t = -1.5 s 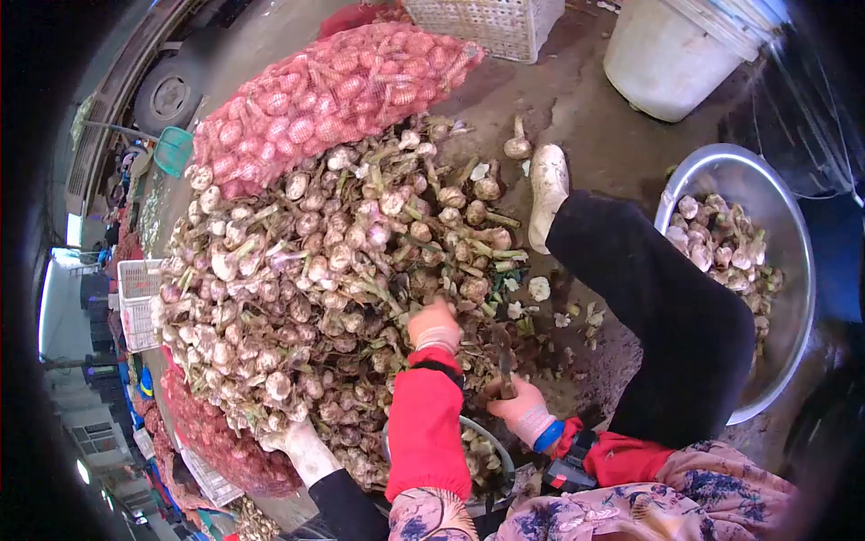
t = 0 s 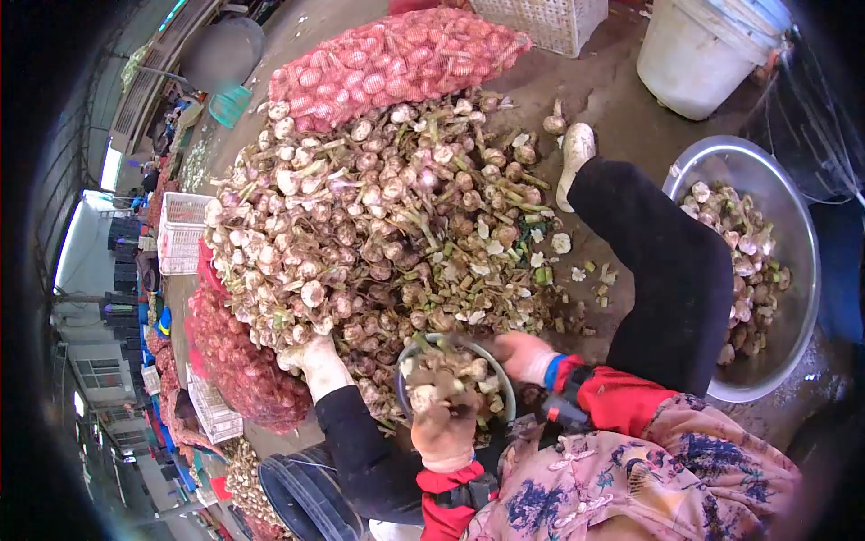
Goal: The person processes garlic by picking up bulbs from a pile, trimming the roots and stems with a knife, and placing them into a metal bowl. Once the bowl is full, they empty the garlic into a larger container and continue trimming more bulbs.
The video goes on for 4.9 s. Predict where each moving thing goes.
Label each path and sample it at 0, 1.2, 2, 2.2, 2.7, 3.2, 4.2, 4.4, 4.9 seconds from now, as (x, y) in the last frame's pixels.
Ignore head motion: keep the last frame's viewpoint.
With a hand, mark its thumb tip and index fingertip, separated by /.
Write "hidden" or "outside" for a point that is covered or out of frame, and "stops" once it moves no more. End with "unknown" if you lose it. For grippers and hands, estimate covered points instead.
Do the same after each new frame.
garlic trimming knife: (492, 348) (514, 273) (464, 413) (470, 411) (474, 348) (502, 351) (489, 305) (489, 300) (452, 403)
garlic bulb: hidden (439, 296) (450, 389) (456, 394) (398, 400) (405, 398) hidden hidden hidden
garlic bulb: hidden hidden hidden hidden hidden hidden (418, 293) (444, 318) (430, 400)
left hand: (435, 409)/(435, 377) (450, 313)/(438, 283) (440, 385)/(449, 365) (435, 385)/(456, 367) (426, 405)/(395, 380) (413, 408)/(407, 386) (425, 312)/(416, 298) (451, 329)/(440, 301) (455, 419)/(428, 388)
right hand: (503, 366)/(498, 355) (484, 320)/(484, 313) (504, 392)/(493, 385) (506, 390)/(497, 382) (494, 365)/(486, 355) (507, 368)/(500, 358) (481, 333)/(482, 321) (468, 328)/(466, 308) (487, 394)/(477, 386)

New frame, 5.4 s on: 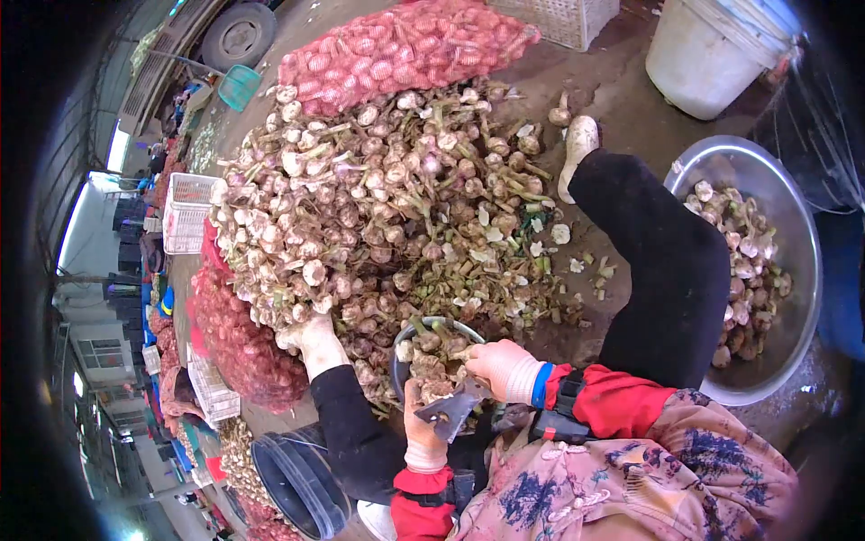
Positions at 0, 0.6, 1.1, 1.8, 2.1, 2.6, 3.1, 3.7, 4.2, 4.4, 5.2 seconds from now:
garlic trimming knife: (454, 407) (452, 379) (444, 383) (498, 344) (499, 339) (542, 233) hidden hidden (766, 22) (722, 4) (654, 20)
small metal bowl: (445, 373) (445, 373) (445, 373) (446, 374) (450, 376) (444, 288) (813, 130) hidden (590, 50) (545, 47) (478, 68)
garlic bulb: (434, 391) (407, 385) (407, 381) hidden hidden hidden hidden hidden hidden hidden hidden
left hand: (449, 402)/(435, 377) (426, 393)/(408, 369) (407, 391)/(418, 371) (393, 381)/(397, 377) (397, 378)/(401, 389) (325, 305)/(339, 301) (670, 71)/(667, 68) (377, 356)/(400, 329) (336, 392)/(351, 374) (401, 333)/(398, 329) (489, 334)/(474, 315)
right hand: (487, 382)/(477, 374) (480, 372)/(469, 363) (465, 378)/(456, 369) (490, 363)/(497, 345) (495, 355)/(502, 340) (531, 259)/(530, 242) unknown

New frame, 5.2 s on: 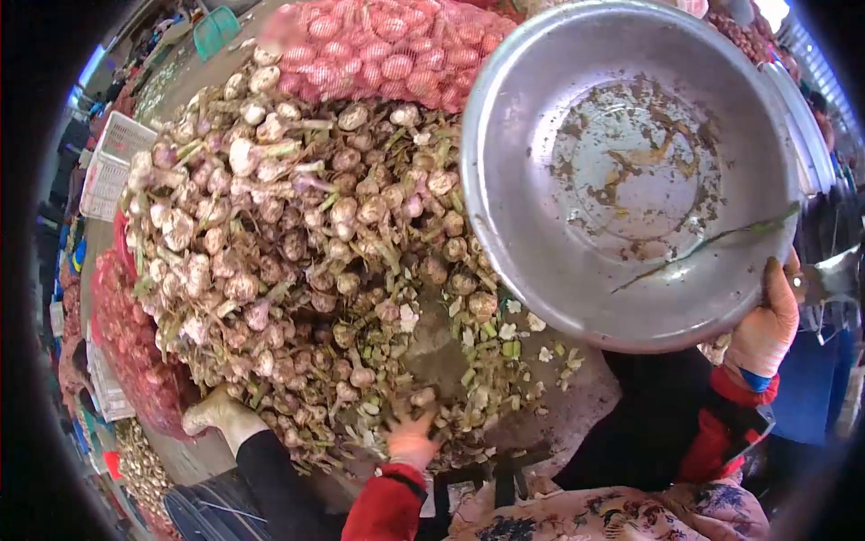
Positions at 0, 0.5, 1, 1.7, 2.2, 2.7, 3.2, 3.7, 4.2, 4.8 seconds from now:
garlic trimming knife: (827, 277) hidden (520, 365) (525, 391) (441, 474) (413, 516) (461, 447) (370, 537) (415, 482) (498, 394)
small metal bowl: (630, 173) (521, 425) (413, 461) (453, 427) (434, 448) stops
garlic bulb: hidden (378, 422) (284, 468) (337, 525) (393, 493) (408, 511) outside (334, 536) (357, 484) (404, 466)
left hand: (449, 431)/(432, 403) (388, 423)/(375, 422) (295, 474)/(283, 453) (358, 534)/(329, 505) (423, 502)/(395, 479) (442, 526)/(408, 497) outside/(368, 533) outside/(341, 526) (366, 479)/(370, 471) (418, 472)/(408, 461)
right hand: (777, 267)/(770, 236) (779, 399)/(787, 351) (485, 446)/(484, 414) (527, 412)/(532, 395) (472, 485)/(464, 470) (464, 504)/(453, 498) (471, 463)/(466, 450) (400, 533)/(389, 525) (433, 481)/(424, 469) (476, 425)/(480, 412)

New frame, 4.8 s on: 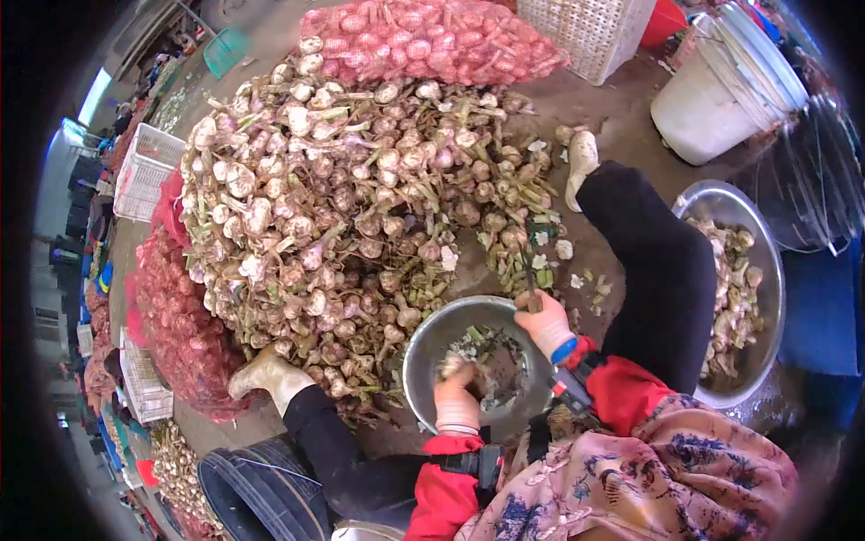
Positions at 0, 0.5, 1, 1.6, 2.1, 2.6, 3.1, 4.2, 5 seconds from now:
garlic trimming knife: (530, 281) (516, 285) (516, 291) (465, 403) (479, 427) (501, 373) (501, 333) (487, 343) (464, 424)
garlic bulb: hidden (383, 270) (422, 303) (446, 384) (468, 405) (410, 418) (464, 365) hidden hidden
garlic bulb: hidden hidden hidden hidden hidden hidden hidden (423, 350) (462, 402)
left hand: (471, 366)/(461, 361) (392, 283)/(385, 271) (428, 324)/(418, 288) (489, 404)/(440, 365) (499, 415)/(467, 389) (429, 414)/(410, 395) (490, 370)/(474, 358) (435, 355)/(431, 337) (499, 415)/(452, 384)
right hand: (517, 315)/(518, 304) (495, 324)/(497, 315) (489, 321)/(488, 294) (503, 403)/(483, 387) (512, 386)/(499, 379) (511, 375)/(505, 364) (508, 355)/(505, 342) (488, 362)/(481, 348) (503, 396)/(497, 388)

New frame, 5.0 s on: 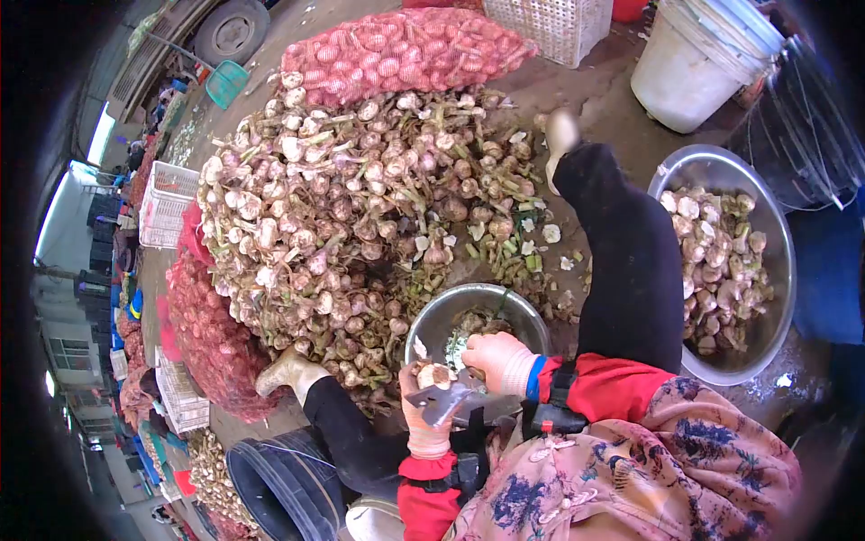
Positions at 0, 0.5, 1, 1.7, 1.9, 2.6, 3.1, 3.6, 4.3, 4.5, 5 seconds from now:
garlic trimming knife: (443, 400) (471, 328) (490, 327) (489, 272) (501, 267) (438, 410) (457, 329) (485, 331) (462, 299) (456, 330) (427, 415)
garlic bulb: (434, 377) (390, 383) (419, 350) hidden hidden hidden hidden hidden hidden hidden hidden
garlic bulb: hidden hidden hidden (445, 242) (438, 265) (425, 380) (405, 386) (427, 368) hidden hidden hidden
garlic bulb: hidden hidden hidden hidden hidden hidden hidden hidden (392, 318) (378, 330) (417, 396)
left hand: (469, 390)/(425, 362) (415, 389)/(384, 373) (432, 352)/(425, 336) (447, 253)/(443, 237) (443, 272)/(439, 257) (455, 391)/(422, 370) (424, 384)/(398, 371) (423, 369)/(424, 357) (402, 318)/(384, 320) (391, 332)/(379, 322) (445, 402)/(413, 382)
right hand: (479, 374)/(474, 366) (483, 340)/(475, 331) (493, 341)/(490, 332) (472, 305)/(474, 299) (466, 295)/(468, 275) (475, 385)/(466, 377) (480, 340)/(472, 327) (485, 347)/(482, 338) (456, 330)/(460, 319) (452, 344)/(449, 331) (466, 391)/(459, 383)

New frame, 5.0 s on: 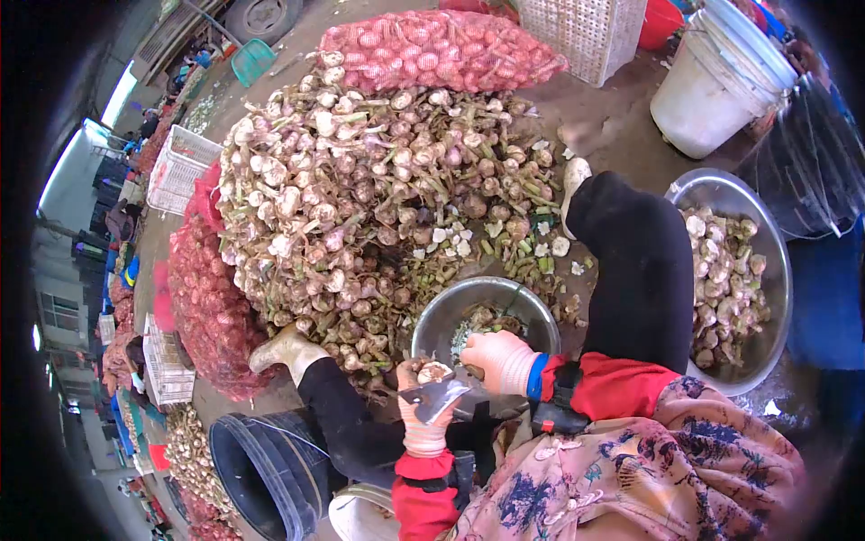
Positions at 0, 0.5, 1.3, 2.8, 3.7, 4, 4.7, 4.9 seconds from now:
garlic trimming knife: (438, 396) (464, 332) (479, 307) (463, 296) (445, 391) (462, 310) (489, 293) (483, 290)
garlic bulb: (431, 375) (398, 382) hidden hidden hidden hidden hidden hidden
garlic bulb: hidden hidden hidden (413, 350) (432, 367) (396, 381) (425, 371) (469, 372)
left hand: (459, 382)/(428, 360) (419, 383)/(396, 368) (423, 306)/(414, 297) (434, 361)/(384, 336) (447, 381)/(423, 354) (427, 381)/(414, 364) (437, 371)/(433, 364) (480, 373)/(464, 363)
right hand: (480, 375)/(473, 367) (486, 342)/(483, 335) (481, 337)/(484, 323) (454, 364)/(445, 347) (483, 363)/(473, 355) (479, 326)/(473, 318) (481, 312)/(481, 301) (478, 319)/(476, 308)

